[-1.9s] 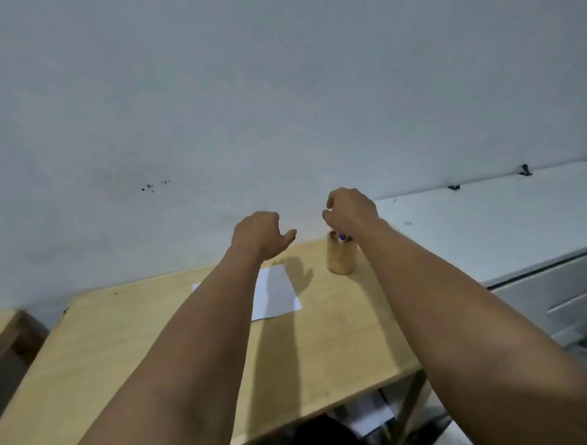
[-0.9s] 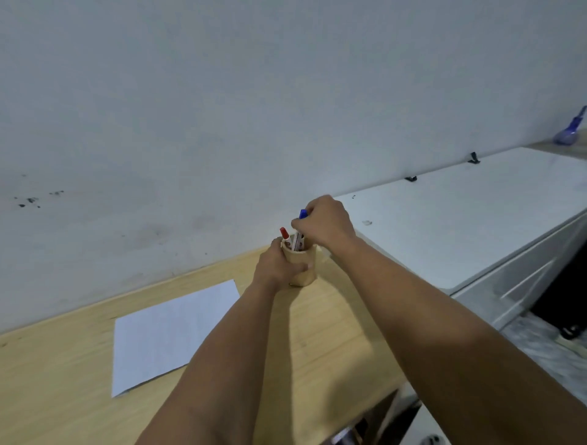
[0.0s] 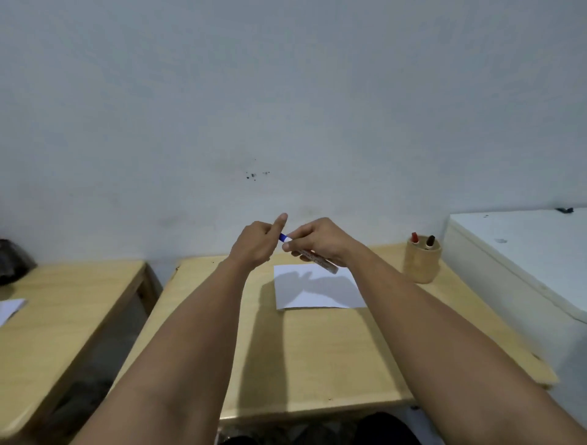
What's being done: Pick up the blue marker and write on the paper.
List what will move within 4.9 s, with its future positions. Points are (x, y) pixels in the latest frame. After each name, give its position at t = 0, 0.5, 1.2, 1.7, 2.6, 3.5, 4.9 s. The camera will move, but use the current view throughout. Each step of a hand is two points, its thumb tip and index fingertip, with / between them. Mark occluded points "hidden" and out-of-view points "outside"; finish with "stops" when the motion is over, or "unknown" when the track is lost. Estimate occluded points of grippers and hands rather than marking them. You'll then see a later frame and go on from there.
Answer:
blue marker: (310, 254) (302, 242) (319, 236) (303, 252) (300, 264) (322, 242) (340, 247)
blue marker cap: (283, 238) (261, 259) (238, 282) (238, 282) (238, 282) hidden (320, 240)
left hand: (285, 214)/(275, 249) (240, 256)/(229, 269) (286, 283)/(283, 271) (296, 302)/(291, 282) (293, 305)/(278, 278) (276, 281)/(264, 269) (324, 229)/(320, 233)
right hand: (287, 250)/(289, 247) (296, 240)/(294, 239) (316, 228)/(308, 223) (288, 246)/(287, 255) (288, 263)/(289, 274) (326, 228)/(311, 237) (347, 254)/(347, 250)

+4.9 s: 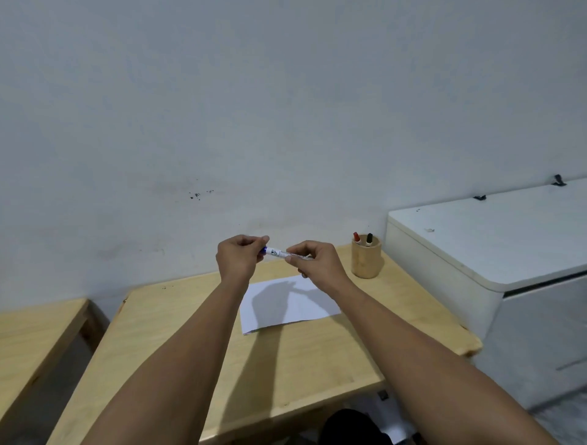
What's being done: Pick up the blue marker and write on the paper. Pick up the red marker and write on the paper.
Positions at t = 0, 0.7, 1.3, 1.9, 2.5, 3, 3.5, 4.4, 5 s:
blue marker: (283, 254) (370, 215) (368, 228) (365, 241) stops
red marker: (357, 240) (357, 240) (356, 237) (358, 198) (261, 259) (262, 257) (273, 258) (260, 279) (256, 282)
blue marker cap: (262, 250) (373, 193) (369, 216) (365, 238) stops
red marker cap: (356, 237) (356, 237) (355, 234) (360, 172) (239, 248) hidden hidden (196, 301) (196, 301)
left hand: (266, 238)/(263, 244) (355, 254)/(340, 229) (370, 255)/(355, 236) (346, 238)/(337, 222) (234, 229)/(238, 256) (194, 271)/(189, 287) (215, 295)/(197, 291) (247, 319)/(231, 298) (246, 319)/(230, 298)
right hand: (290, 260)/(290, 256) (370, 219)/(371, 213) (358, 236)/(357, 232) (357, 179)/(356, 182) (243, 256)/(239, 255) (256, 261)/(252, 256) (268, 248)/(271, 247) (246, 275)/(244, 285) (242, 281)/(244, 293)

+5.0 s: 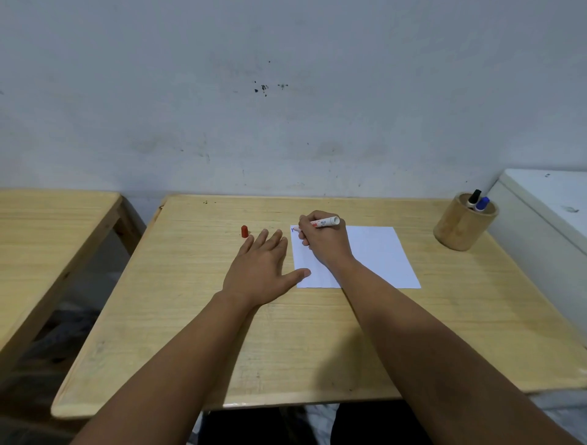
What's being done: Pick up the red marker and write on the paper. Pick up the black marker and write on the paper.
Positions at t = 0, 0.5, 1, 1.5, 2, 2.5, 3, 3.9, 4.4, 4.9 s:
red marker: (319, 224) (338, 205) (336, 191) (349, 197) (399, 198) (518, 153) (482, 195) (469, 201) stops
black marker: (471, 203) (471, 203) (471, 203) (471, 203) (471, 203) (471, 203) (471, 203) (526, 137) (385, 196) (317, 190)
red marker cap: (244, 231) (244, 231) (276, 209) (316, 182) (376, 190) (535, 120) (489, 181) (472, 196) stops
black marker cap: (474, 196) (474, 196) (474, 196) (474, 196) (474, 196) (474, 196) (474, 196) (566, 97) (358, 173) (312, 197)
left hand: (306, 268)/(285, 236) (308, 271)/(286, 244) (252, 232)/(254, 232) (314, 174)/(316, 178) (376, 181)/(374, 186) (445, 192)/(434, 163) (479, 234)/(463, 204) (479, 222)/(453, 181) (355, 145)/(343, 183) (249, 172)/(234, 204)
right hand: (303, 220)/(303, 234) (317, 193)/(321, 205) (345, 199)/(345, 194) (363, 206)/(359, 197) (408, 206)/(407, 201) (519, 162)/(524, 156) (488, 194)/(487, 184) (549, 104)/(544, 115) (372, 183)/(364, 188) (316, 194)/(307, 192)

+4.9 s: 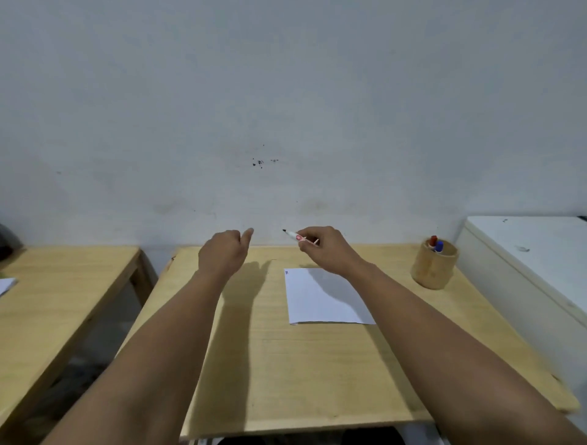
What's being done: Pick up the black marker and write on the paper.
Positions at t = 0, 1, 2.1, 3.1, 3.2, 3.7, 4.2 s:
black marker: (304, 239) (327, 239) (310, 268) (323, 246) (323, 250) (341, 239) (361, 244)
black marker cap: (298, 245) (243, 278) (243, 278) (244, 272) (251, 256) (319, 228) (342, 237)
left hand: (248, 227)/(235, 253) (295, 310)/(278, 287) (295, 308)/(277, 281) (248, 273)/(248, 271) (258, 261)/(257, 257) (315, 220)/(319, 225) (340, 231)/(340, 237)
right hand: (302, 242)/(295, 241) (316, 231)/(312, 237) (294, 264)/(295, 276) (330, 250)/(333, 247) (333, 257)/(331, 249) (349, 246)/(348, 241) (365, 249)/(365, 244)

